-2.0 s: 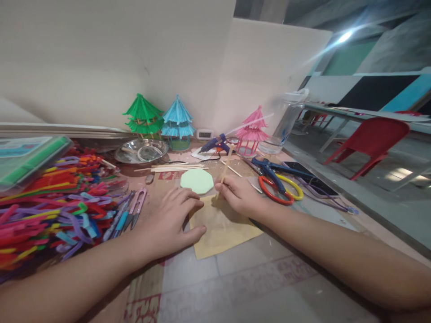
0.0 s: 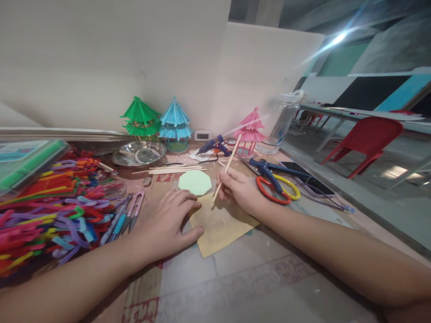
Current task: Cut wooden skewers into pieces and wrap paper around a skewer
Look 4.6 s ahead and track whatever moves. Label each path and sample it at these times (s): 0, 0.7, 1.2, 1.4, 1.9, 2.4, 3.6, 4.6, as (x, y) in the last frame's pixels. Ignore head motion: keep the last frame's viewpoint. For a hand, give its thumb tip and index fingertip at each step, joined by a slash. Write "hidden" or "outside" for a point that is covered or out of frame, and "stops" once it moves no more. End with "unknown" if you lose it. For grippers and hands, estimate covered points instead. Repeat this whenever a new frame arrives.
wooden skewer piece: (226, 170) (245, 161) hidden hidden hidden hidden hidden hidden
wooden skewer piece: hidden hidden hidden hidden (186, 168) (226, 167) (206, 190) (221, 180)
right hand: (218, 172)/(219, 184) (239, 165)/(247, 174) (219, 174)/(217, 175) (204, 170)/(204, 171) (203, 168)/(201, 166) (214, 173)/(216, 189) (199, 206)/(191, 176) (206, 195)/(212, 209)

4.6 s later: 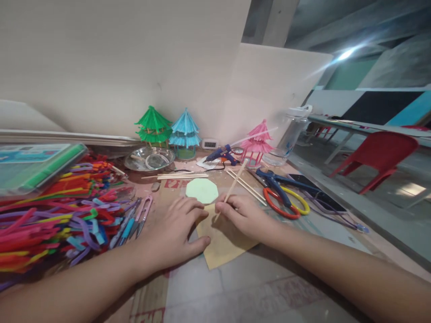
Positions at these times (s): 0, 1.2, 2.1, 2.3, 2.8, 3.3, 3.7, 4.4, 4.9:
wooden skewer piece: (231, 189) (214, 201) (219, 200) (218, 200) (222, 208) (219, 194) (221, 200) (229, 190) (229, 193)
left hand: (206, 238)/(208, 220) (207, 242)/(210, 221) (207, 241)/(209, 221) (206, 241)/(209, 222) (206, 242)/(208, 222) (206, 243)/(209, 220) (205, 241)/(207, 222) (202, 215)/(210, 217) (203, 215)/(208, 215)
right hand: (216, 204)/(221, 218) (211, 210)/(208, 218) (207, 215)/(206, 221) (207, 217)/(206, 223) (207, 217)/(205, 223) (211, 206)/(209, 216) (208, 210)/(207, 218) (223, 188)/(222, 195) (223, 194)/(221, 198)

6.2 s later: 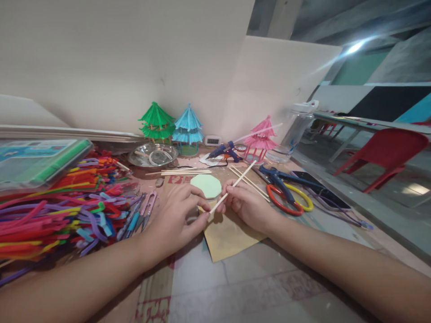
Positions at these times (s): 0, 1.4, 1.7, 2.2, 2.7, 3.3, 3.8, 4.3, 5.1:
wooden skewer piece: (233, 187) (232, 187) (238, 183) (227, 204) (225, 198) (225, 199) (226, 202) (235, 185) (263, 150)
left hand: (207, 211)/(209, 212) (205, 210)/(212, 216) (216, 238)/(214, 213) (209, 241)/(213, 221) (209, 240)/(214, 217) (208, 240)/(214, 216) (209, 240)/(213, 215) (210, 240)/(211, 213) (210, 239)/(212, 212)
right hand: (225, 187)/(224, 194) (228, 184)/(225, 196) (223, 191)/(228, 204) (215, 217)/(218, 228) (214, 214)/(220, 225) (215, 214)/(221, 225) (216, 221)/(220, 230) (230, 179)/(232, 189) (256, 146)/(251, 166)

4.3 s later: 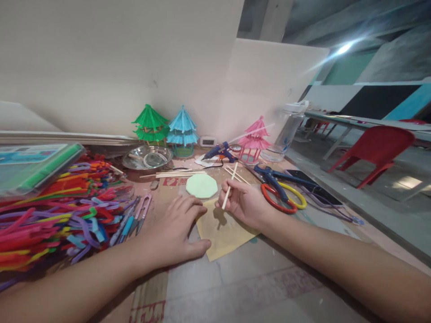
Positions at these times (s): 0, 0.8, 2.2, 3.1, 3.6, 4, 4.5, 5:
wooden skewer piece: (230, 186) (255, 151) (226, 218) (229, 184) (224, 192) (224, 193) (230, 187) (227, 186)
left hand: (206, 242)/(207, 215) (206, 241)/(208, 213) (204, 243)/(207, 218) (207, 234)/(206, 215) (206, 219)/(209, 222) (209, 221)/(209, 224) (204, 216)/(209, 219) (206, 232)/(211, 219)
right hand: (225, 180)/(226, 190) (248, 148)/(244, 167) (215, 230)/(214, 242) (223, 183)/(221, 199) (217, 196)/(215, 202) (218, 198)/(215, 204) (215, 196)/(218, 201) (212, 209)/(215, 217)

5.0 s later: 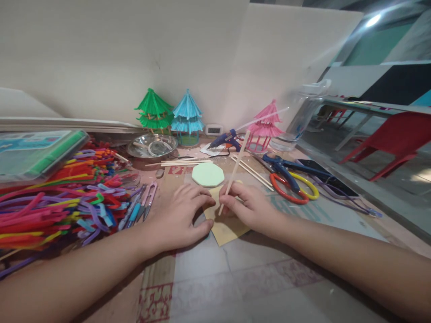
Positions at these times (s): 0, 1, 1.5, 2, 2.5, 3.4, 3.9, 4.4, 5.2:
wooden skewer piece: (234, 173) (227, 191) (225, 187) (225, 189) (231, 176) (253, 148) (254, 153) hidden hidden
small bunch of wooden skewer pieces: (253, 172) (253, 172) (253, 172) (253, 172) (253, 172) (253, 172) (253, 172) (251, 167) (246, 154)
left hand: (212, 220)/(217, 207) (211, 233)/(214, 212) (211, 232)/(213, 213) (211, 232)/(214, 211) (208, 200)/(214, 203) (206, 198)/(207, 201) (208, 211)/(211, 211) stops
right hand: (218, 197)/(221, 205) (217, 211)/(217, 218) (213, 212)/(216, 220) (213, 210)/(218, 217) (224, 180)/(223, 186) (255, 137)/(251, 149) (253, 166)/(247, 155) (252, 167)/(245, 161) (237, 154)/(241, 159)

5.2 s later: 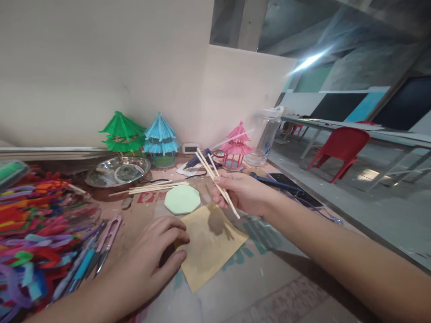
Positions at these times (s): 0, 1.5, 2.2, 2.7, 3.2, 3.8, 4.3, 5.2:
small bunch of wooden skewer pieces: (217, 182) (169, 216) (183, 209) (200, 204) (232, 190) (232, 193) hidden hidden
wooden skewer piece: hidden hidden hidden hidden hidden hidden (158, 189) (155, 170)
left hand: (181, 249)/(187, 248) (174, 234)/(176, 257) (179, 236)/(179, 256) (180, 242)/(186, 251) (179, 259)/(188, 243) (183, 264)/(189, 243) (185, 274)/(189, 245) (186, 274)/(189, 243)
right hand: (210, 180)/(214, 186) (205, 194)/(186, 189) (205, 205)/(187, 195) (176, 221)/(173, 235) (226, 188)/(231, 196) (229, 184)/(228, 180) (183, 189)/(180, 191) (160, 179)/(159, 180)

